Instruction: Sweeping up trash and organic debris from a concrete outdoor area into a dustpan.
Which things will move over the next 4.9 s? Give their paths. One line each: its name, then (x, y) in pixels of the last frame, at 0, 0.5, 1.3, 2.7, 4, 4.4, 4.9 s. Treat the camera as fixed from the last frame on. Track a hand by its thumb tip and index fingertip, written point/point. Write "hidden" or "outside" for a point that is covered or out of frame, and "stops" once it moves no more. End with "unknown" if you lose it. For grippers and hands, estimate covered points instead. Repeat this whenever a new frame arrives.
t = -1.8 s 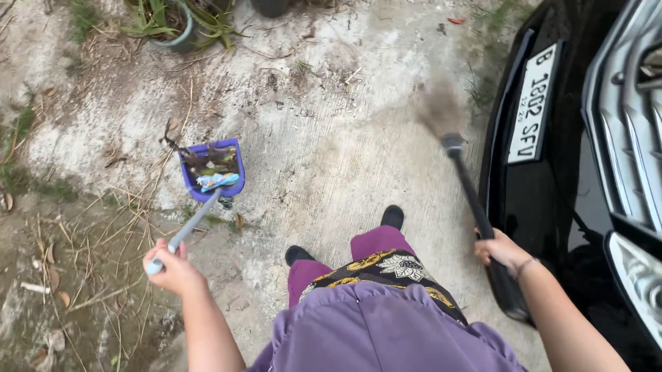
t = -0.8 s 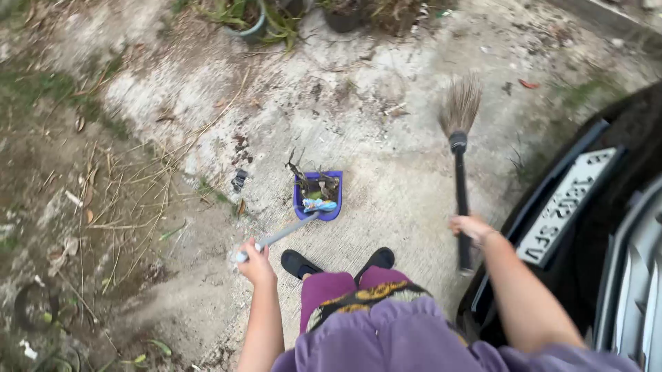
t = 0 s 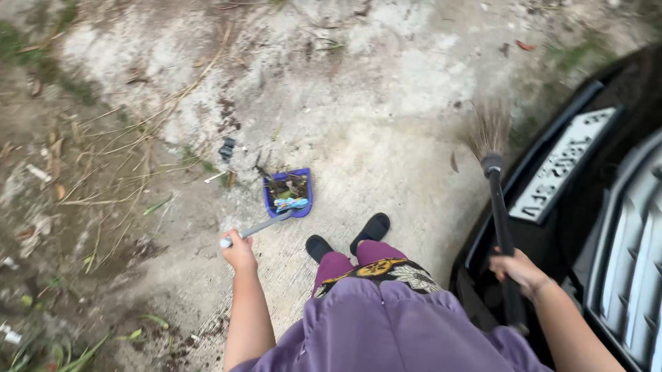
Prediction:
stick broom with black handle: (498, 202) (434, 229) (467, 150) (644, 16) outside outside outside
left hand: (233, 229)/(231, 229) (262, 223)/(251, 232) (350, 156)/(342, 164) (411, 80)/(407, 89) (432, 159)/(425, 168) (441, 164)/(434, 174) (431, 101)/(424, 110)
right hand: (491, 259)/(494, 250) (459, 303)/(450, 281) (507, 205)/(483, 193) (621, 61)/(617, 62) outside (570, 25)/(568, 22) outside

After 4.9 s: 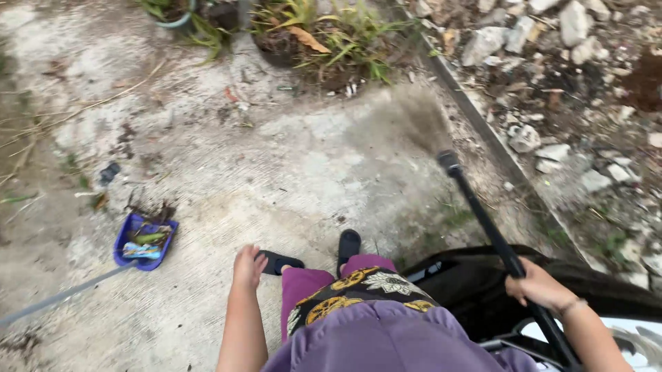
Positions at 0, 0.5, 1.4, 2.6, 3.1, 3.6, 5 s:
stick broom with black handle: (481, 215) (406, 223) (348, 203) (240, 188) (213, 165) (159, 130) (104, 216)
purple long-handled dustpan: (143, 247) (143, 247) (143, 247) (143, 247) (143, 247) (143, 247) (133, 272)
light blue snack wrapper: (142, 251) (142, 251) (142, 251) (142, 251) (142, 251) (142, 251) (132, 280)
bunch of twigs and dry leaves: (151, 229) (151, 229) (151, 229) (151, 229) (151, 229) (151, 229) (138, 256)
left hand: (248, 243)/(252, 243) (253, 234)/(257, 234) (220, 279)/(225, 275) (42, 340)/(43, 348) (16, 329)/(0, 358) outside outside
right hand: (504, 285)/(501, 267) (454, 282)/(442, 264) (399, 251)/(389, 234) (275, 229)/(277, 213) (246, 194)/(252, 185) (196, 163)/(203, 147) (135, 249)/(141, 238)

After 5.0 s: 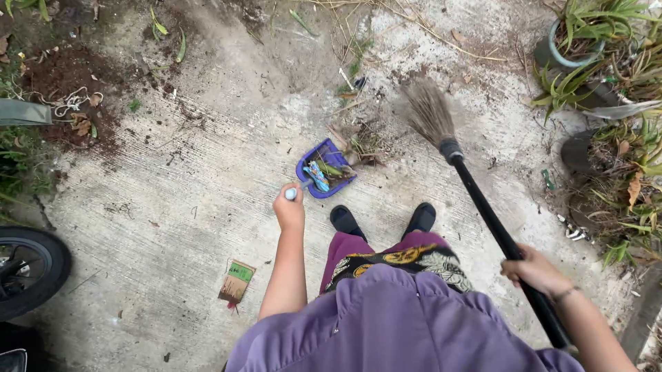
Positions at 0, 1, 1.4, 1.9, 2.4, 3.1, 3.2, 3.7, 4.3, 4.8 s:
stick broom with black handle: (483, 207) (490, 201) (449, 186) (427, 195) (427, 193) (433, 190) (430, 188) (426, 191) (461, 203) (438, 161)
purple long-handled dustpan: (323, 172) (323, 173) (323, 174) (324, 174) (323, 176) (320, 174) (323, 173) (324, 174) (324, 177) (302, 187)
light blue snack wrapper: (317, 176) (317, 177) (317, 178) (319, 178) (320, 180) (318, 178) (317, 177) (318, 179) (321, 182) (301, 194)
bunch of twigs and dry leaves: (334, 164) (334, 164) (335, 166) (336, 166) (333, 169) (331, 165) (333, 165) (335, 166) (333, 163) (308, 175)
crumpled dark wrapper: (359, 84) (359, 84) (359, 84) (359, 84) (359, 84) (359, 84) (359, 84) (359, 84) (359, 84) (349, 95)
left hand: (299, 186)/(296, 188) (295, 182)/(294, 180) (298, 183)/(298, 182) (302, 183)/(302, 184) (304, 183)/(302, 184) (304, 187)/(302, 188) (304, 186)/(303, 188) (301, 182)/(300, 185) (300, 190)/(300, 192) (261, 200)/(262, 201)
right hand: (498, 268)/(500, 259) (536, 276)/(539, 260) (464, 242)/(467, 231) (446, 245)/(442, 230) (443, 238)/(436, 225) (448, 230)/(442, 218) (448, 230)/(443, 218) (445, 245)/(451, 229) (523, 281)/(517, 246) (466, 214)/(469, 198)

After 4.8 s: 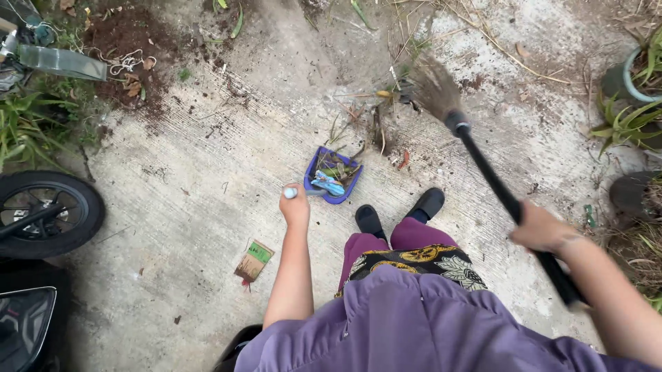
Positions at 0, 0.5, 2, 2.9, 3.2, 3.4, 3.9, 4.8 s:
stick broom with black handle: (490, 176) (484, 210) (476, 188) (483, 198) (543, 129) (560, 77) outside outside
purple long-handled dustpan: (330, 178) (311, 173) (317, 176) (364, 106) outside outside outside outside
light blue snack wrapper: (328, 184) (306, 181) (310, 180) (356, 112) (431, 4) outside outside hidden
bunch of twigs and dry leaves: (337, 166) (320, 166) (329, 171) (366, 89) outside outside outside outside
crumpled dark wrapper: (407, 93) hidden (364, 134) hidden hidden hidden hidden hidden
left hand: (298, 185)/(299, 186) (282, 159)/(280, 162) (288, 172)/(288, 174) (359, 151)/(355, 153) (444, 55)/(436, 60) outside outside outside
right hand: (513, 235)/(517, 219) (531, 288)/(529, 256) (521, 257)/(519, 234) (538, 301)/(538, 252) (587, 249)/(587, 209) (597, 204)/(598, 177) outside outside

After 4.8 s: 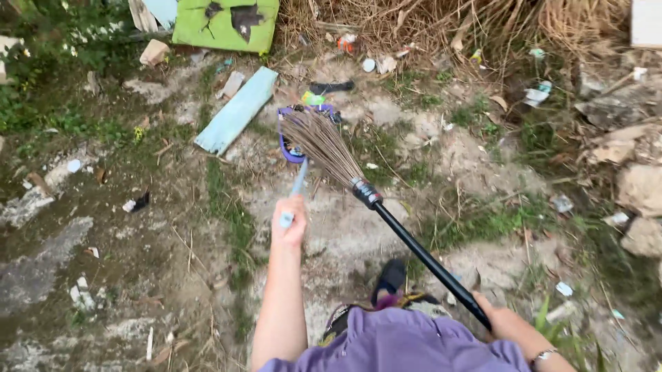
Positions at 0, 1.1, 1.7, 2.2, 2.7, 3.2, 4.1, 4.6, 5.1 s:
stick broom with black handle: (393, 222) (323, 118) (354, 26) outside outside (369, 45) (415, 20) (346, 102) (407, 30)
purple long-handled dustpan: (304, 143) (237, 73) outside outside outside (269, 82) (257, 108) (233, 119) (248, 137)
bunch of twigs and dry leaves: (300, 126) (227, 63) hidden hidden hidden hidden hidden hidden hidden
green packet: (313, 98) (313, 98) (313, 98) (313, 98) (313, 98) (313, 98) (313, 98) (313, 98) (344, 9)
orange and white wrapper: (346, 42) (346, 42) (346, 42) (346, 42) (346, 42) (346, 42) (343, 4) outside outside
left hand: (288, 197)/(286, 202) (238, 112)/(237, 116) (293, 7)/(292, 10) outside outside (302, 101)/(305, 100) (298, 138)/(300, 141) (292, 141)/(292, 141) (287, 159)/(290, 160)
right hand: (492, 335)/(476, 294) (406, 136)/(389, 125) (425, 62)/(415, 49) outside outside (426, 37)/(408, 42) (467, 25)/(471, 23) (383, 92)/(379, 99) (431, 48)/(434, 46)

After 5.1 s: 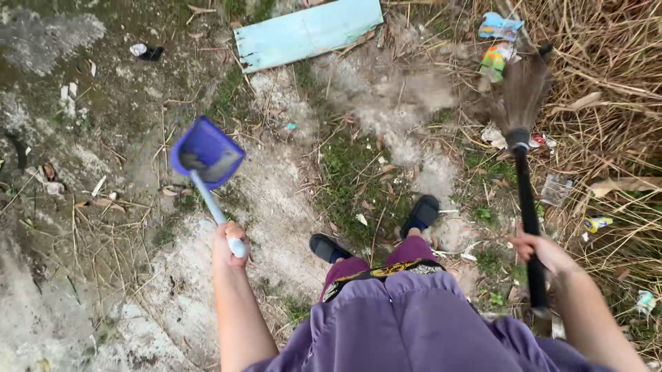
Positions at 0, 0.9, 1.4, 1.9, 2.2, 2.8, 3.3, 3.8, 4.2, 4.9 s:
stick broom with black handle: (523, 181) (533, 149) (425, 124) (545, 170) (418, 237) (529, 287) (462, 310) (587, 325) (407, 280) (425, 229)
purple long-handled dustpan: (206, 160) (269, 124) (319, 106) (304, 124) (253, 153) (275, 178) (351, 154) (317, 152) (259, 171) (185, 192)
light blue snack wrapper: (501, 27) (501, 27) (501, 27) (518, 18) hidden hidden hidden hidden hidden (490, 32)
green packet: (495, 60) (504, 60) (509, 60) (492, 75) (476, 86) stops
orange and white wrapper: (504, 50) (526, 40) (535, 35) (515, 45) (493, 59) stops
left hand: (225, 220)/(224, 227) (263, 199)/(266, 200) (303, 190)/(305, 190) (283, 209)/(287, 207) (244, 226)/(246, 225) (261, 242)/(257, 248) (304, 223)/(308, 221) (283, 227)/(288, 226) (240, 238)/(239, 241) (175, 267)/(179, 266)
right hand: (511, 238)/(518, 239) (525, 196)/(529, 196) (454, 165)/(461, 176) (558, 238)/(550, 246) (445, 307)/(464, 319) (520, 344)/(524, 339) (507, 371)/(491, 362) outside (440, 352)/(435, 326) (433, 287)/(430, 275)

